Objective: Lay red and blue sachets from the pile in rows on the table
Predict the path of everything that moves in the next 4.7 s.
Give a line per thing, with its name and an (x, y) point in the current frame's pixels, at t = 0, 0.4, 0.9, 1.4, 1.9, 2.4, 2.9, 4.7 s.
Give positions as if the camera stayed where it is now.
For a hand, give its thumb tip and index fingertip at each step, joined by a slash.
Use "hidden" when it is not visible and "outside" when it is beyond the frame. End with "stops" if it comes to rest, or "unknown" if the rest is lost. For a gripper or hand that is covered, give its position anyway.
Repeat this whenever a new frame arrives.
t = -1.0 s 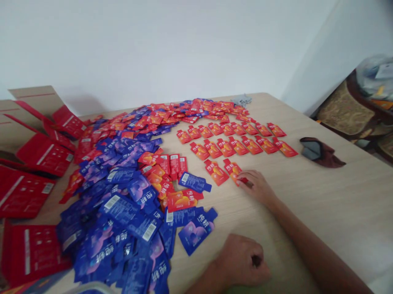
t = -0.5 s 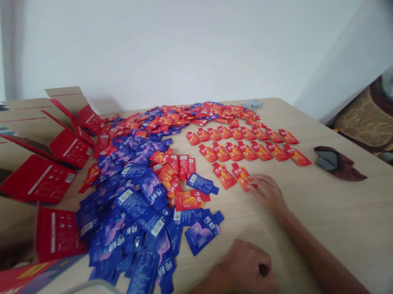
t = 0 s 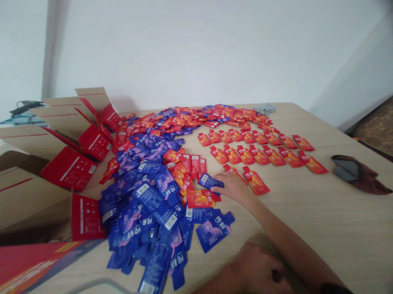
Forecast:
blue sachet: (210, 182) (209, 182) (210, 182) (216, 178) (242, 187) (293, 200) (293, 211) hidden
left hand: outside/(278, 285) outside/(279, 286) outside/(277, 285) (290, 293)/(279, 285) (284, 288)/(277, 284) (278, 285)/(273, 280) (276, 283)/(271, 279) (289, 282)/(288, 284)
right hand: (213, 189)/(212, 180) (214, 192)/(212, 178) (215, 188)/(210, 183) (223, 176)/(218, 176) (247, 177)/(243, 183) (292, 191)/(290, 196) (287, 199)/(282, 201) (198, 171)/(202, 160)

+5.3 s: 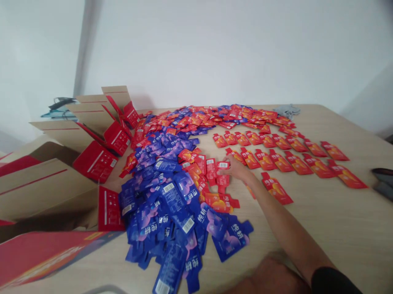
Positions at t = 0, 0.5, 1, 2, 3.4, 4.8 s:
red sachet: (222, 167) (296, 166) (311, 193) (297, 190) stops
red sachet: (220, 203) (220, 203) (220, 203) (220, 203) (229, 201) (349, 219)
right hand: (218, 172)/(222, 162) (304, 164)/(298, 163) (324, 204)/(317, 199) (313, 209)/(303, 196) (234, 216)/(231, 197) (341, 218)/(324, 204)

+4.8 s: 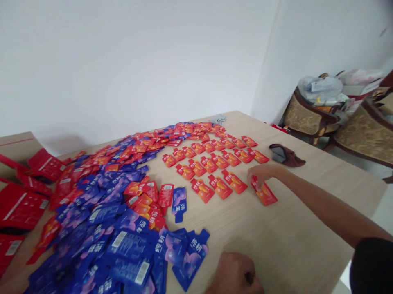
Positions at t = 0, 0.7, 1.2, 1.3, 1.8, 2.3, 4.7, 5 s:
red sachet: (263, 190) (260, 188) (255, 183) (254, 183) (251, 180) stops
red sachet: (166, 196) (166, 196) (166, 196) (166, 196) (166, 196) (166, 196) (190, 174) (269, 163)
left hand: (253, 288)/(248, 285) (254, 290)/(250, 285) (257, 292)/(251, 286) (257, 291)/(251, 286) (258, 290)/(251, 287) (260, 291)/(252, 288) (267, 288)/(259, 283) (259, 286)/(253, 287)
right hand: (259, 192)/(251, 185) (266, 201)/(259, 191) (261, 196)/(256, 186) (262, 196)/(256, 187) (261, 192)/(255, 186) (261, 191)/(254, 186) (191, 176)/(191, 159) (278, 163)/(281, 161)

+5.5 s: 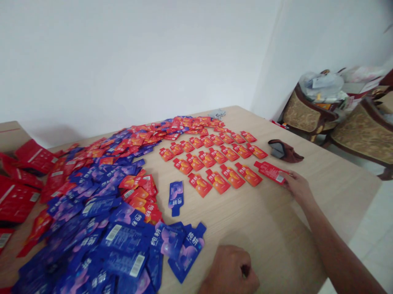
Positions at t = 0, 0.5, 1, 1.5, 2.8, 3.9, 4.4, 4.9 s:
red sachet: (271, 172) (269, 173) (268, 172) (276, 173) (264, 171) stops
red sachet: (147, 185) (147, 185) (147, 185) (147, 185) (147, 185) (143, 182) (144, 181) (195, 153)
left hand: (249, 279)/(245, 278) (250, 283)/(244, 277) (250, 283)/(245, 279) (249, 282)/(245, 277) (258, 286)/(250, 282) unknown
right hand: (280, 173)/(281, 171) (276, 173)/(281, 173) (275, 173)/(280, 175) (275, 174)/(281, 176) (259, 181)/(259, 176) (147, 187)/(150, 178) (149, 187)/(149, 177) (191, 157)/(193, 150)

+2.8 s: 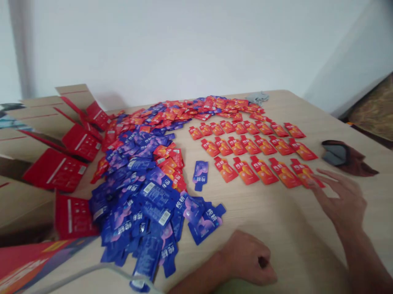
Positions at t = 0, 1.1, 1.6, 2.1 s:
red sachet: (176, 157) (172, 153) (173, 152) (231, 134)
right hand: (299, 181)/(301, 176) (174, 158)/(177, 151) (177, 158)/(177, 150) (226, 137)/(228, 131)

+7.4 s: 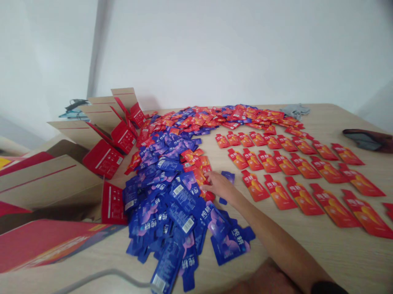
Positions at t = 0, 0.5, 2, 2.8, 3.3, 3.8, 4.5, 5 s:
red sachet: (201, 179) (201, 175) outside outside outside outside stops
right hand: (202, 187)/(203, 178) (205, 181)/(203, 173) outside outside outside outside (203, 212)/(200, 192) (207, 186)/(206, 180)

